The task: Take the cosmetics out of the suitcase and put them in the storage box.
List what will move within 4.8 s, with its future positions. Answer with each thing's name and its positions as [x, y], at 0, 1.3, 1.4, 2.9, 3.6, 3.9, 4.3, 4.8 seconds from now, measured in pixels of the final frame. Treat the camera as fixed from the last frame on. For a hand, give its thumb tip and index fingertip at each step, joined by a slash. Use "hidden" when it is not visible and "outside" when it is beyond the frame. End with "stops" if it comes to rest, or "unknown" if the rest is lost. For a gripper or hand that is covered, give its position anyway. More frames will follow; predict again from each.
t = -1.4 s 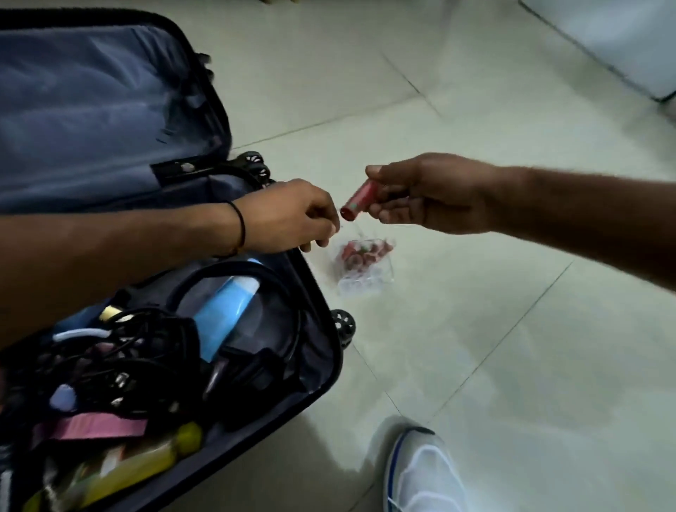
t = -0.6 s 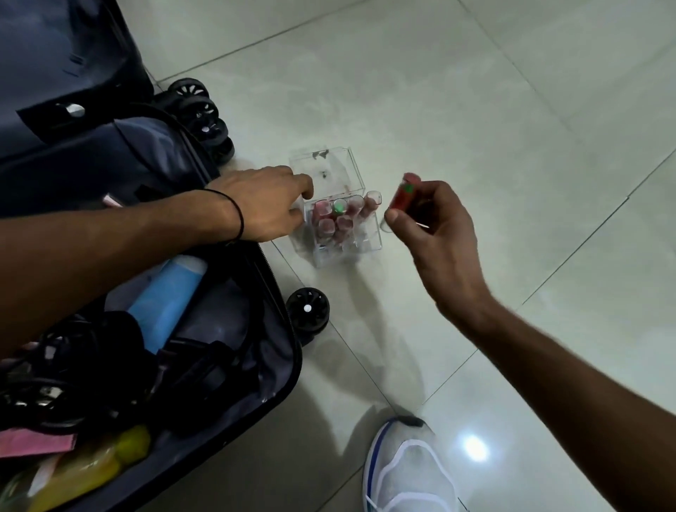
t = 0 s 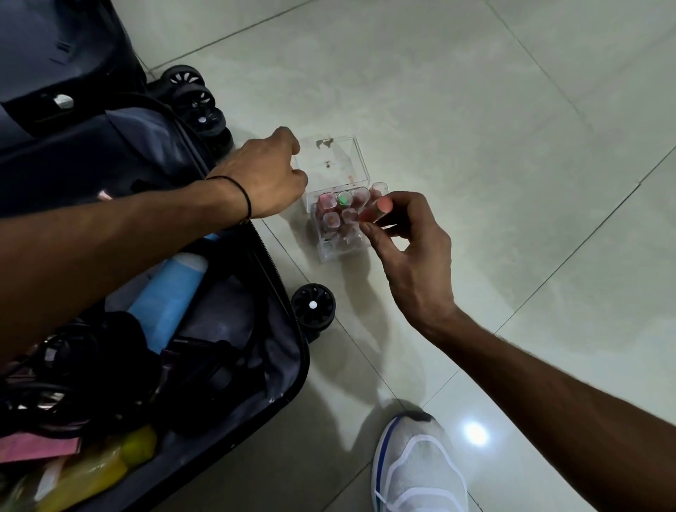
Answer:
red lip gloss tube: [375, 211] [356, 200] stops
clear plastic storage box: [344, 215] [348, 210] [347, 209] [343, 195] [346, 192] stops
left hand: [296, 173]/[295, 152] [363, 196]/[362, 155] [370, 185]/[355, 168] [356, 185]/[346, 155] [367, 184]/[352, 146] [356, 152]/[346, 162] [355, 153]/[348, 158] [359, 207]/[359, 138]
right hand: [366, 223]/[380, 209] [353, 246]/[376, 192] [351, 244]/[375, 188] [353, 234]/[362, 215] [351, 231]/[362, 201] [367, 197]/[363, 174] [373, 181]/[360, 193] [364, 207]/[357, 187]

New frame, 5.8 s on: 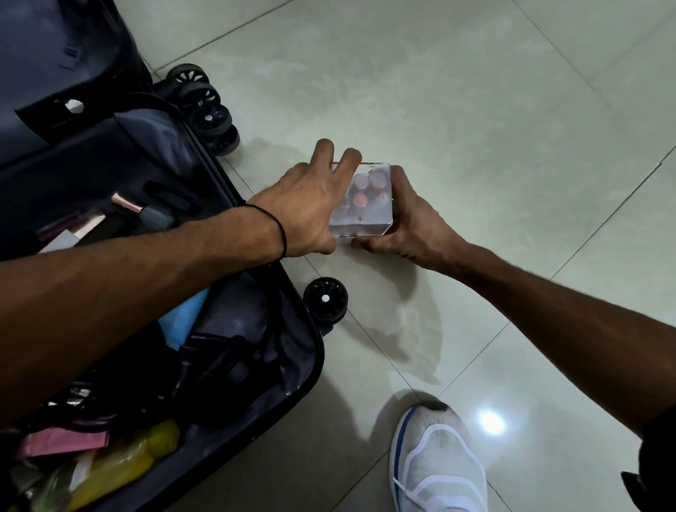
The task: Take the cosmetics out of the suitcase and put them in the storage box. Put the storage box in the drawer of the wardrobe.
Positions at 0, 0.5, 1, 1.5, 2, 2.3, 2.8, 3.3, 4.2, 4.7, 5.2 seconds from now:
red lip gloss tube: [360, 201] [376, 181] hidden hidden hidden hidden hidden hidden hidden hidden hidden
clear plastic storage box: [357, 201] [366, 177] hidden hidden hidden hidden hidden hidden hidden hidden hidden
left hand: [325, 237]/[347, 168] [330, 220]/[355, 99] unknown
right hand: [356, 239]/[371, 188] [361, 232]/[399, 176] unknown

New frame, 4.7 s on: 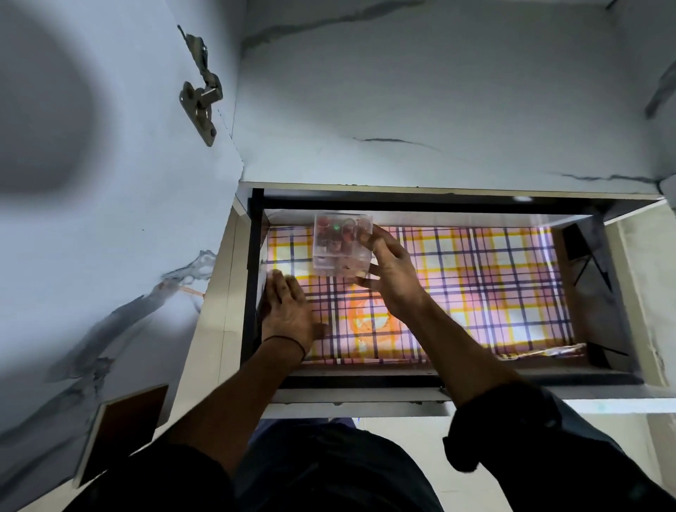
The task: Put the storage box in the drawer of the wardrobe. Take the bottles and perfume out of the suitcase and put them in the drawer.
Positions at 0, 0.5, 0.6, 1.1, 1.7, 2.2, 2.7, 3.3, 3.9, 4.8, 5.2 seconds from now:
clear plastic storage box: [342, 244] [304, 235] [306, 234] [293, 233] [287, 236] [287, 236] hidden hidden hidden hidden hidden
left hand: [330, 326]/[289, 271] [310, 330]/[286, 275] [310, 329]/[286, 275] [306, 328]/[291, 278] [335, 348]/[337, 331] outside outside outside outside outside outside
right hand: [365, 237]/[355, 229] [320, 230]/[313, 222] [321, 230]/[325, 225] [319, 233]/[336, 238] [388, 338]/[380, 341] outside outside outside outside outside outside

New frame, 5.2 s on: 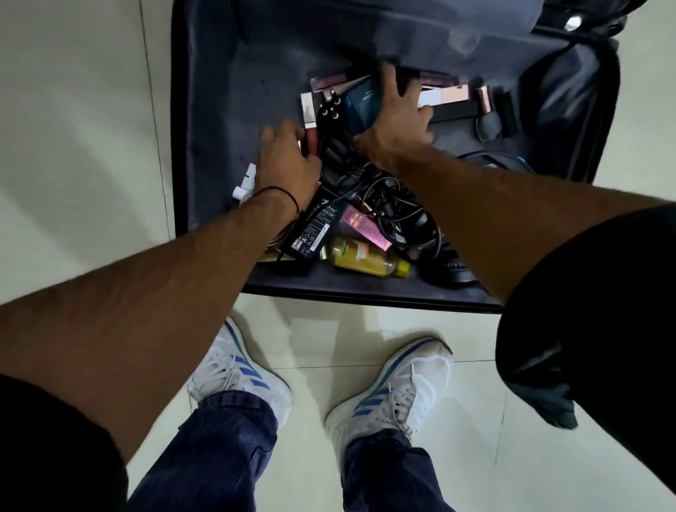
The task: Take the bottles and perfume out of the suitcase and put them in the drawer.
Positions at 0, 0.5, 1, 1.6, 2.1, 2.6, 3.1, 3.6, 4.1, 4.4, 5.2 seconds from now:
blue perfume bottle with gold cap: [364, 107] [420, 84] [437, 145] [369, 212] [423, 208] [473, 236] [495, 255] hidden hidden hidden hidden
yellow-capped bottle: [367, 259] [367, 259] [367, 259] [367, 259] [367, 259] [380, 263] [372, 257] hidden hidden hidden hidden
small foundation bottle with rose-gold cap: [301, 133] [305, 132] [231, 100] [251, 143] [305, 155] [395, 182] hidden hidden hidden hidden hidden
left hand: [306, 155]/[301, 137] [298, 143]/[281, 137] [245, 114]/[240, 109] [273, 154]/[269, 155] [309, 165]/[310, 168] [351, 265]/[369, 238] [373, 288]/[359, 252] unknown
right hand: [359, 142]/[379, 68] [416, 94]/[437, 51] [430, 128]/[411, 126] [353, 216]/[350, 188] [415, 206]/[394, 193] [468, 233]/[446, 217] [488, 253]/[466, 228] unknown

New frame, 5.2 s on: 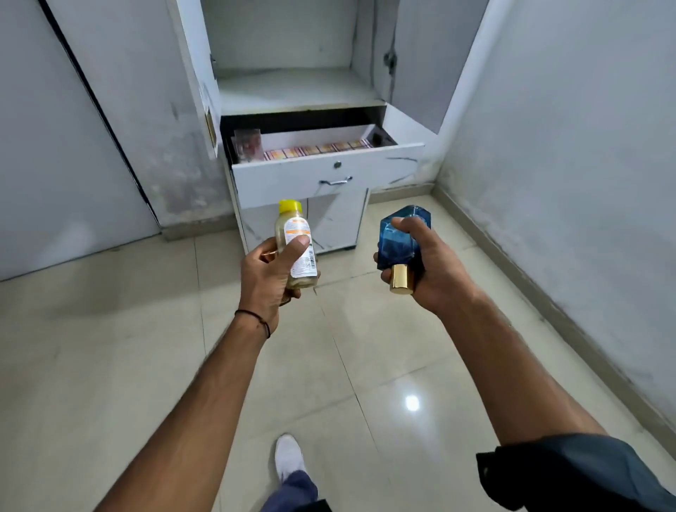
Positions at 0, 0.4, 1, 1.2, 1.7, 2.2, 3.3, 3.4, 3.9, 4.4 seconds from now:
blue perfume bottle with gold cap: [402, 241] [350, 153] [313, 116] [303, 141] [300, 160] [298, 158] [272, 175] stops
yellow-capped bottle: [296, 245] [273, 164] [266, 144] [268, 163] [272, 183] [265, 186] [252, 183] stops
small foundation bottle with rose-gold cap: [268, 255] [253, 174] hidden hidden hidden [254, 185] hidden hidden [273, 170] [291, 172]
left hand: [310, 238]/[306, 242] [280, 150]/[278, 159] [272, 131]/[270, 139] [273, 148]/[266, 158] [276, 169]/[269, 177] [267, 172]/[259, 178] [255, 179]/[244, 170] [256, 174]/[242, 163] [266, 156]/[269, 154] [276, 158]/[276, 154]
right hand: [390, 227]/[392, 227] [351, 137]/[347, 158] [305, 119]/[305, 122] [296, 149]/[297, 146] [302, 175]/[293, 163] [297, 162]/[293, 149] [274, 183]/[272, 177] [273, 181]/[271, 176] [281, 146]/[281, 158] [287, 160]/[281, 160]

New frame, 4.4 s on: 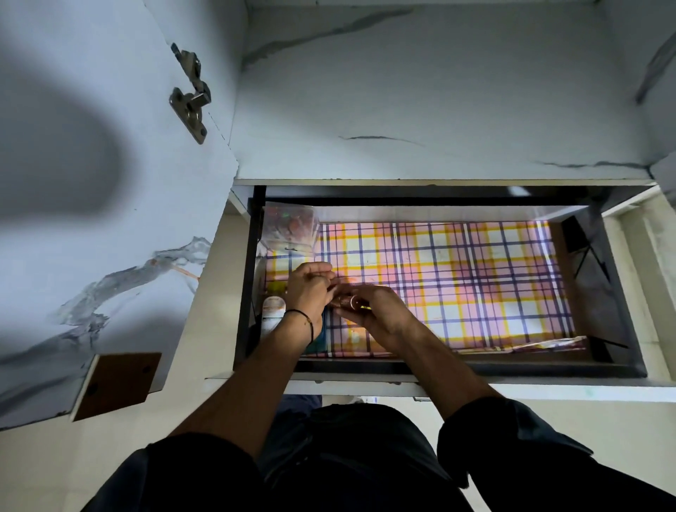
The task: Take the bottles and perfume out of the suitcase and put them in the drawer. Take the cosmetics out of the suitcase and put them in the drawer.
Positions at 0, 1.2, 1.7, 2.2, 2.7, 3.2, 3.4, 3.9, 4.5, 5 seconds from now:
small foundation bottle with rose-gold cap: [354, 303] [423, 233] [426, 233] [426, 233] hidden hidden hidden hidden hidden hidden
left hand: [326, 283]/[331, 269] [337, 315]/[344, 276] [325, 297]/[328, 279] outside outside unknown
right hand: [347, 297]/[335, 294] [415, 233]/[427, 239] [418, 263]/[420, 267] outside outside outside outside outside outside outside

